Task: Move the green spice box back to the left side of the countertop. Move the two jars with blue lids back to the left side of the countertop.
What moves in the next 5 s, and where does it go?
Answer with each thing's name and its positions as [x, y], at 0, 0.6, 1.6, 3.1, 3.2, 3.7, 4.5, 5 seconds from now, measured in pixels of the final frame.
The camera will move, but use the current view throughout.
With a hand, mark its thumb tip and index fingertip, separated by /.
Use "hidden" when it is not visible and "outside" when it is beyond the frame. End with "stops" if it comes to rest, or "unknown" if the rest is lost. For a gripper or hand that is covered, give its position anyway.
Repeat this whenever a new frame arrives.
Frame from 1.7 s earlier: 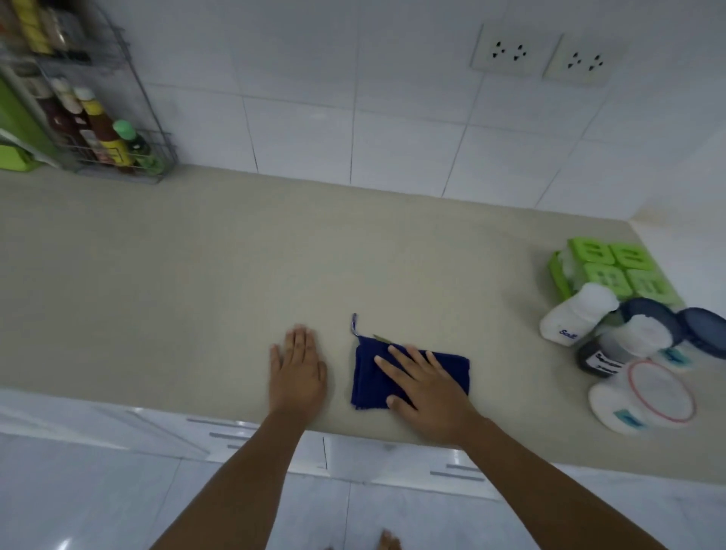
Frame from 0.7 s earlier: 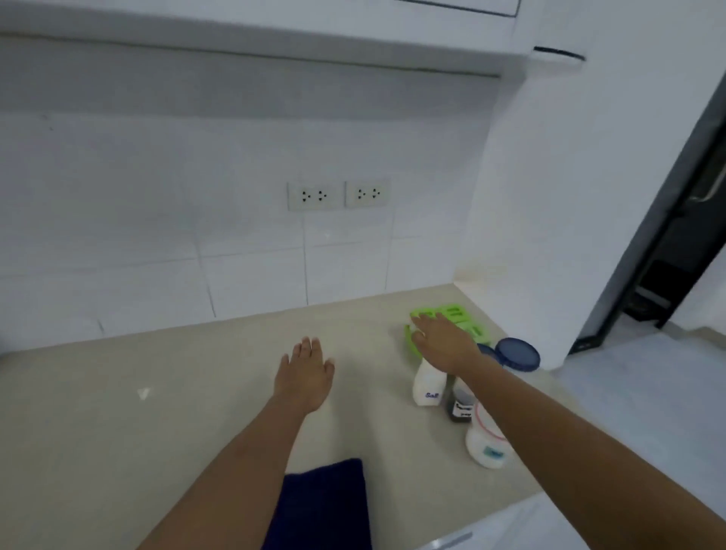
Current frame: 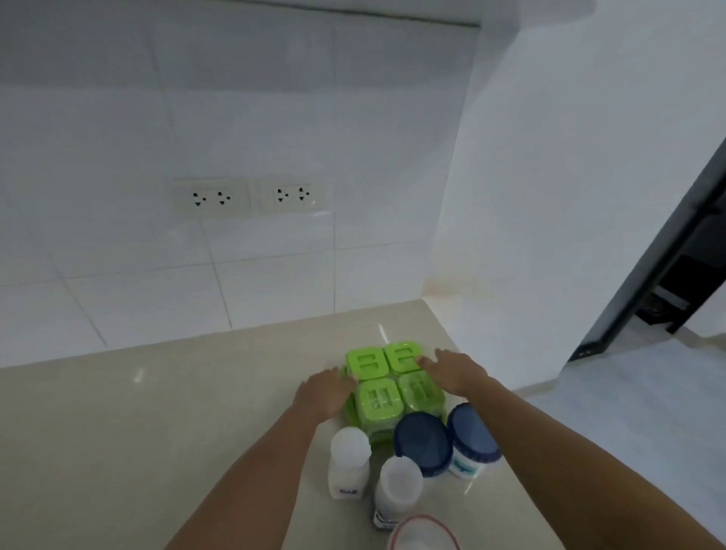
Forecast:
green spice box: [392, 388] [373, 381] [72, 426] [77, 379] stops
left hand: [356, 373]/[336, 368] [348, 372]/[341, 383] outside outside outside [140, 379]/[131, 361] [446, 449]/[422, 432] [443, 469]/[422, 445]
right hand: [416, 355]/[438, 349] [384, 349]/[409, 361] [67, 390]/[114, 401] [75, 373]/[120, 363] [94, 383]/[132, 353] [278, 384]/[307, 348] [468, 451]/[478, 395] [457, 462]/[472, 404]

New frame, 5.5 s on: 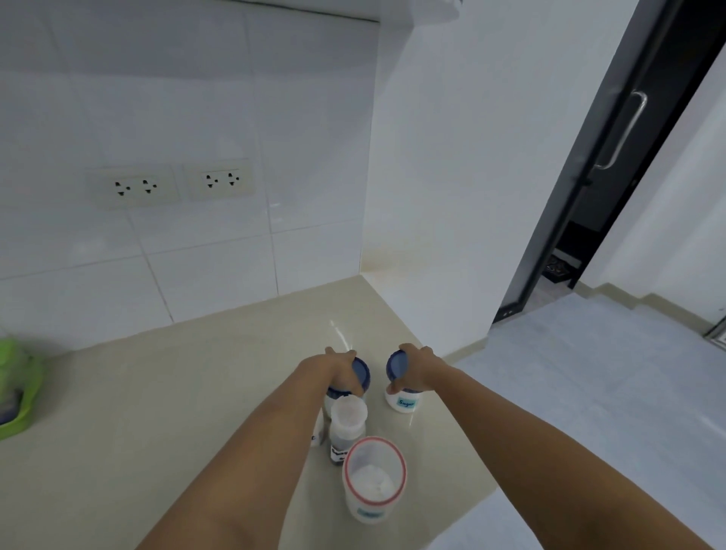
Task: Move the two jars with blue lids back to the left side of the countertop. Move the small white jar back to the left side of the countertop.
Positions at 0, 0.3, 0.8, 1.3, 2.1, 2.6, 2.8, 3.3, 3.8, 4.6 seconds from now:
white jar with blue lid: [349, 383] [352, 381] [292, 358] [113, 366] [64, 354] [69, 348] [68, 347] [71, 344] [63, 346] [63, 346]
white sugar jar with blue lid: [404, 381] [403, 380] [359, 346] [204, 340] [114, 342] [113, 337] [113, 336] [111, 333] [118, 332] [118, 332]
left hand: [360, 397]/[351, 347] [361, 396]/[349, 353] [297, 366]/[298, 326] [118, 375]/[123, 327] [63, 362]/[69, 324] [57, 354]/[67, 333] [57, 351]/[67, 329] [57, 350]/[65, 319] [67, 352]/[60, 319] [279, 481]/[271, 437]
right hand: [386, 392]/[403, 347] [390, 388]/[405, 346] [349, 352]/[363, 312] [191, 351]/[214, 307] [97, 353]/[120, 322] [90, 343]/[116, 311] [92, 341]/[120, 303] [87, 343]/[111, 316] [113, 340]/[152, 304] [321, 433]/[374, 383]

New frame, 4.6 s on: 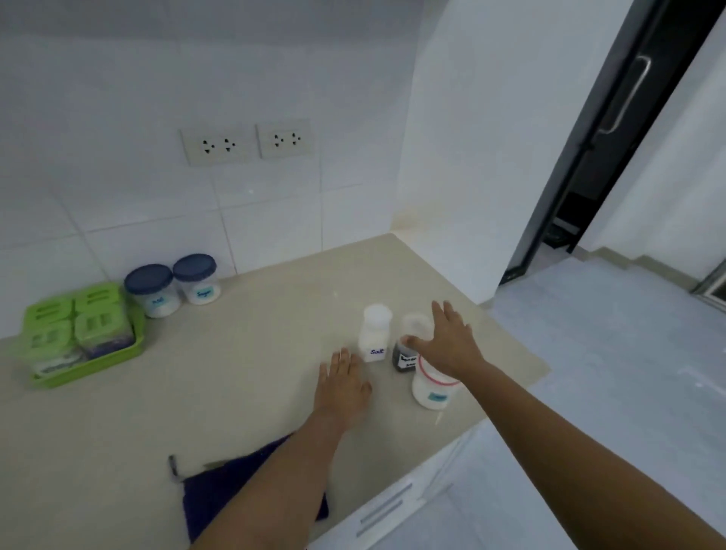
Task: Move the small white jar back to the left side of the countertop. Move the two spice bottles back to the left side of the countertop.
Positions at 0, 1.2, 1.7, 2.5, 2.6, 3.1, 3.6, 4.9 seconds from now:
white jar with red-rimmed lid: [436, 382] [299, 341] [255, 284] [237, 273] stops
white salt bottle: [375, 333] [375, 333] [375, 333] [375, 333] [375, 333] [375, 333] [375, 333] [307, 286]
dark spice bottle with white cap: [410, 344] [410, 344] [410, 344] [410, 344] [410, 344] [410, 344] [410, 344] [364, 296]
left hand: [363, 379]/[350, 349] [256, 363]/[241, 343] [209, 337]/[194, 322] [210, 334]/[194, 321] [211, 335]/[195, 322] [240, 319]/[228, 299] [376, 329]/[359, 291] [313, 268]/[298, 252]
right hand: [403, 334]/[436, 300] [283, 346]/[296, 299] [239, 286]/[252, 253] [224, 271]/[233, 249] [224, 273]/[230, 251] [281, 269]/[287, 251] [405, 313]/[407, 287] [356, 280]/[362, 280]

